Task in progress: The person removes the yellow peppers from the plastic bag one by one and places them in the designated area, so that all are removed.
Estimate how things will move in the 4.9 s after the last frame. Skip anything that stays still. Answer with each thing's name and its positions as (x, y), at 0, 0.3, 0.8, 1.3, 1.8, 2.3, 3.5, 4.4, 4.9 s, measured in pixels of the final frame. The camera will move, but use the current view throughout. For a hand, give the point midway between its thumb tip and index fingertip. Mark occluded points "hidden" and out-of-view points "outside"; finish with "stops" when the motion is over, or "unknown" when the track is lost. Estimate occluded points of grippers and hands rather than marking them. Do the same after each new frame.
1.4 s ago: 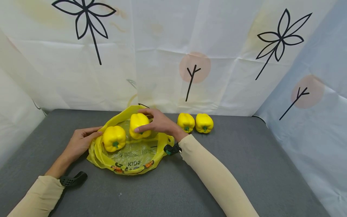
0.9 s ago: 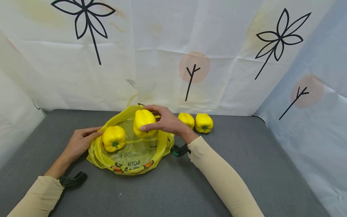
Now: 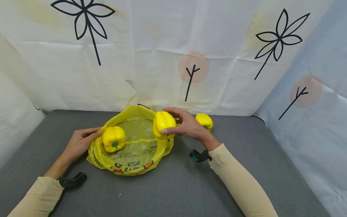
yellow bell pepper: (164, 125) (172, 125) (182, 125) (190, 127) (200, 128) (208, 126) (225, 123) (223, 125) (221, 124)
right hand: (161, 120) (169, 121) (180, 120) (189, 122) (199, 124) (209, 122) (225, 117) (223, 119) (221, 118)

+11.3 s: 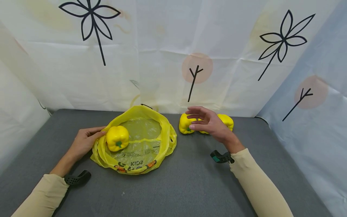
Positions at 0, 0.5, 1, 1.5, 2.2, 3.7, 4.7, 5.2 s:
right hand: (188, 118) (180, 118) (168, 120) (159, 121) (147, 122) (127, 122) (122, 129) (120, 130)

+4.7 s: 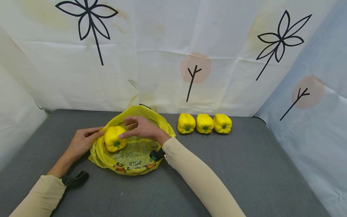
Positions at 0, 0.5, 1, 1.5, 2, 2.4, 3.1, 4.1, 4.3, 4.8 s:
yellow bell pepper: (115, 139) (115, 139) (115, 139) (116, 139) (116, 139) (116, 137) (119, 128) (141, 125) (145, 125) (154, 126)
right hand: (120, 129) (119, 130) (116, 131) (113, 133) (113, 133) (113, 132) (117, 125) (140, 120) (143, 120) (153, 122)

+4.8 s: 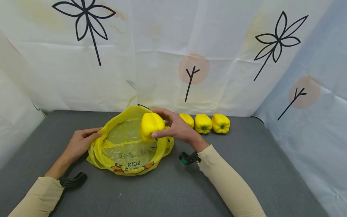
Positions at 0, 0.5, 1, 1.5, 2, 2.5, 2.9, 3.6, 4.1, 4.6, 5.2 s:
yellow bell pepper: (153, 127) (162, 127) (167, 127) (173, 127) (181, 127) (188, 127) (197, 128) (214, 126) (223, 125) (232, 126) (241, 123)
right hand: (151, 122) (160, 123) (165, 124) (172, 124) (180, 123) (187, 124) (197, 124) (214, 122) (224, 122) (233, 121) (242, 119)

